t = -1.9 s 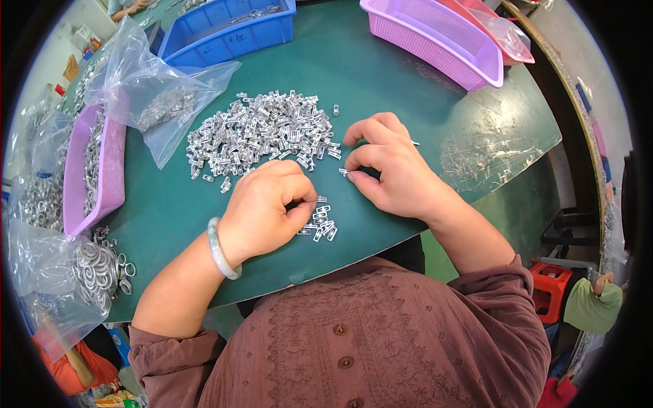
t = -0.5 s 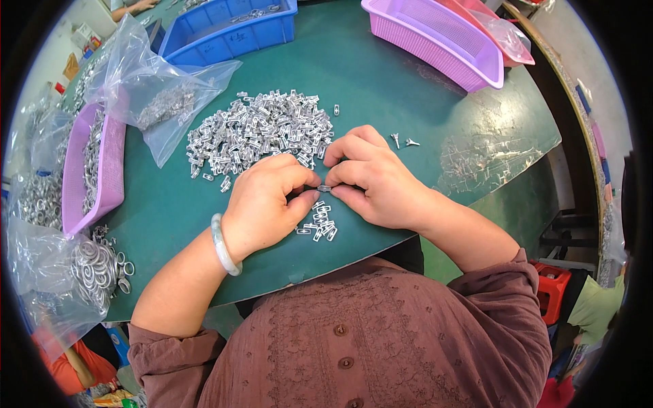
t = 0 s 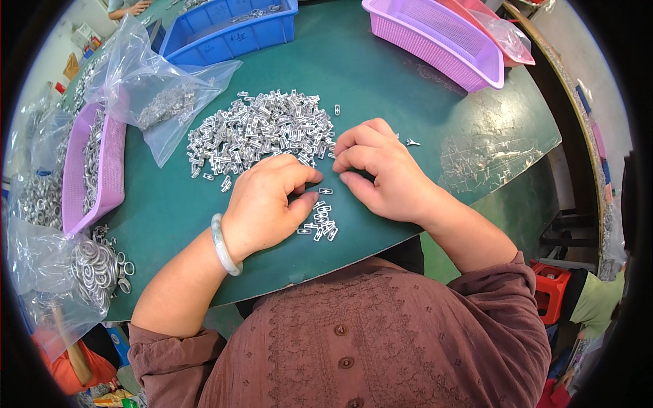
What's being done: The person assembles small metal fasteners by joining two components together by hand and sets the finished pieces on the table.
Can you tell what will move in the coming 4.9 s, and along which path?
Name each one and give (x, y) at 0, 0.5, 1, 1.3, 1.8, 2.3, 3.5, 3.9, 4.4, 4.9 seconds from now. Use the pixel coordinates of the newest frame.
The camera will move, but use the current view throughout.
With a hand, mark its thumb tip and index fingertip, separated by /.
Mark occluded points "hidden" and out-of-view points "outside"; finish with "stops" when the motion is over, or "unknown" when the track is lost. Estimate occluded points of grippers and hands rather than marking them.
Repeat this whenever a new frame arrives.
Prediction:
small silver metal fastener: hidden (334, 155) (332, 162) (330, 168) (326, 192) (326, 193) (319, 213) stops
small silver metal fastener: hidden hidden hidden hidden hidden (335, 149) (323, 172) (321, 188) (324, 194) (324, 199)
right hand: (348, 176)/(342, 168) (344, 162)/(346, 155) (344, 166)/(345, 163) (342, 171)/(344, 169) (342, 184)/(338, 182) (345, 158)/(344, 146) (336, 173)/(337, 171) (334, 187)/(333, 184) (342, 151)/(344, 144) (336, 174)/(337, 172)

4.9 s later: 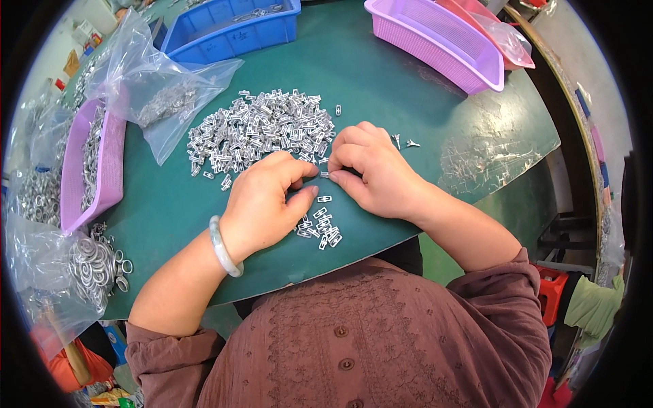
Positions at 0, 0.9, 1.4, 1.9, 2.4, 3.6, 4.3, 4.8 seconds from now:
small silver metal fastener: (324, 174) (324, 181) (325, 180) (325, 183) (326, 185) (327, 188) stops
small silver metal fastener: (322, 160) (322, 160) (322, 160) (322, 160) (322, 160) (322, 160) (321, 178) (324, 185)
right hand: (337, 174)/(337, 172) (339, 181)/(335, 177) (340, 181)/(337, 178) (340, 186)/(338, 181) (340, 185)/(340, 183) (342, 175)/(341, 168) (336, 177)/(335, 173) (343, 162)/(339, 156)

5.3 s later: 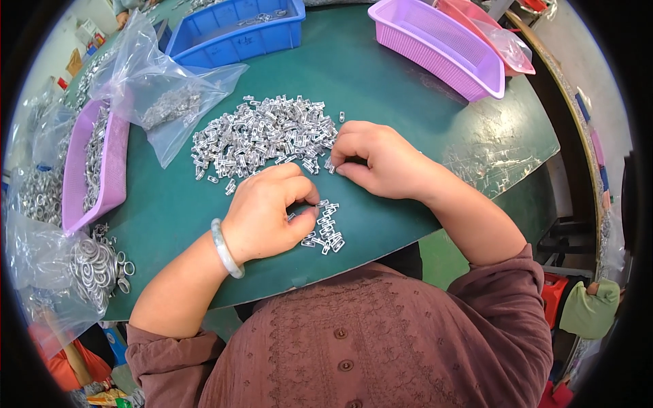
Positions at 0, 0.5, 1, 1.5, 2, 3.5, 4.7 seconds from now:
small silver metal fastener: (332, 169) (331, 179) (326, 180) (323, 189) (321, 200) (318, 204) hidden
small silver metal fastener: hidden hidden hidden hidden (325, 163) (319, 185) (320, 192)
left hand: (309, 210)/(309, 204) (311, 194)/(315, 184) (315, 201)/(314, 193) (315, 198)/(311, 191) (312, 206)/(307, 200) (310, 194)/(309, 181) (311, 200)/(308, 190)
right hand: (344, 168)/(341, 164) (344, 173)/(341, 168) (341, 178)/(339, 173) (339, 184)/(336, 173) (338, 163)/(336, 160) (332, 184)/(332, 181) (334, 168)/(335, 163)

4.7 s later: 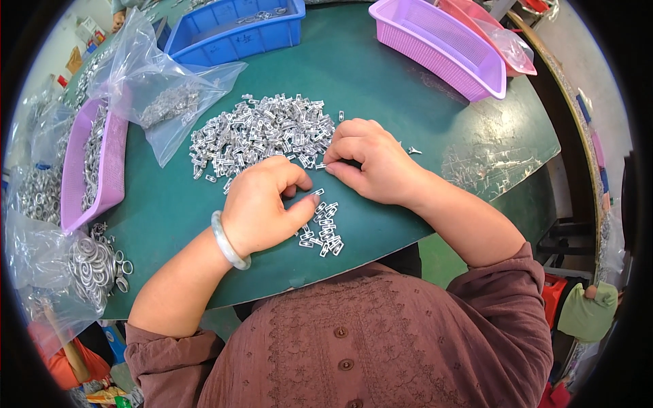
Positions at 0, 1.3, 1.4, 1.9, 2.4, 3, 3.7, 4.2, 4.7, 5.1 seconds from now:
small silver metal fastener: (320, 165) (318, 195) (318, 195) (318, 198) hidden hidden hidden hidden hidden hidden
small silver metal fastener: hidden hidden hidden (323, 159) (317, 179) (316, 185) (317, 196) (317, 196) hidden hidden
small silver metal fastener: hidden hidden hidden hidden hidden hidden hidden (311, 169) (310, 187) (318, 193)
left hand: (309, 200)/(306, 189) (308, 201)/(308, 195) (308, 201)/(308, 195) (307, 197)/(307, 191) (303, 191)/(304, 181) (303, 188)/(305, 183) (301, 192)/(304, 187) (304, 179)/(303, 174) (298, 187)/(304, 183) (300, 185)/(302, 175)
right hand: (332, 168)/(333, 163) (335, 164)/(336, 160) (337, 165)/(338, 161) (335, 161)/(337, 156) (332, 177)/(329, 172) (334, 179)/(327, 170) (329, 166)/(324, 160) (325, 165)/(327, 160) (323, 183)/(323, 172) (326, 176)/(322, 172)

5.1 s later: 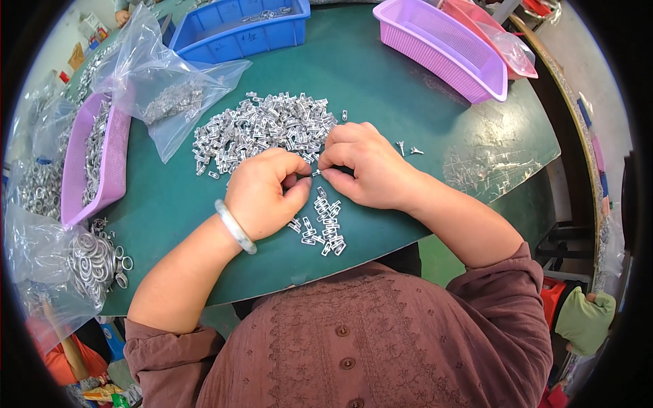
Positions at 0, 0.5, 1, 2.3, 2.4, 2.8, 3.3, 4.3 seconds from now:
small silver metal fastener: hidden hidden hidden (314, 179) (313, 179) (312, 183) (311, 192) (311, 192)
small silver metal fastener: hidden hidden hidden hidden hidden hidden (311, 162) (310, 178)
left hand: (303, 183)/(305, 173) (302, 183)/(304, 176) (291, 178)/(296, 165) (304, 187)/(303, 183) stops
right hand: (329, 174)/(325, 170) (325, 107)/(326, 102) (310, 88)/(312, 81) (324, 182)/(324, 177) (325, 185)/(323, 177) (323, 178)/(322, 169) (317, 167)/(321, 164) (323, 178)/(320, 172)

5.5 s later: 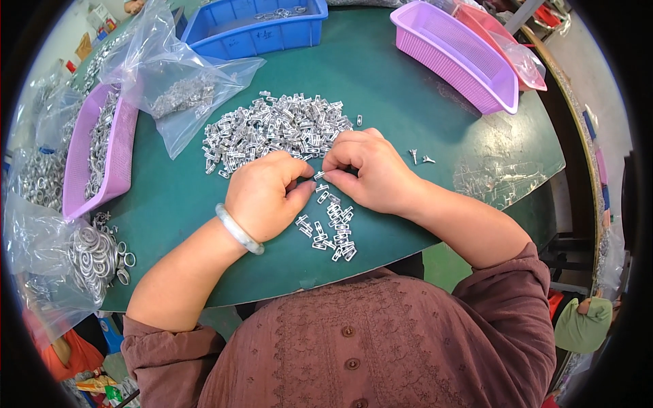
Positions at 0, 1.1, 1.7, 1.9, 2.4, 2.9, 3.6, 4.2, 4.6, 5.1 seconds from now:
small silver metal fastener: (318, 175) (320, 182) (323, 198) hidden hidden hidden hidden hidden hidden hidden
small silver metal fastener: hidden hidden (328, 153) (326, 154) (316, 59) (281, 90) (268, 95) hidden hidden hidden
left hand: (306, 187)/(307, 174) (308, 189)/(308, 188) (309, 201)/(312, 196) (309, 200)/(311, 195) (298, 177)/(303, 164) (300, 177)/(302, 161) (305, 179)/(306, 163) (307, 181)/(307, 166) unknown
right hand: (330, 175)/(334, 173) (336, 154)/(335, 149) (337, 160)/(339, 158) (333, 162)/(337, 159) (325, 63)/(330, 63) (345, 136)/(345, 135) (275, 99)/(283, 90) (283, 82)/(286, 78) (313, 17)/(312, 9) (369, 133)/(361, 126)

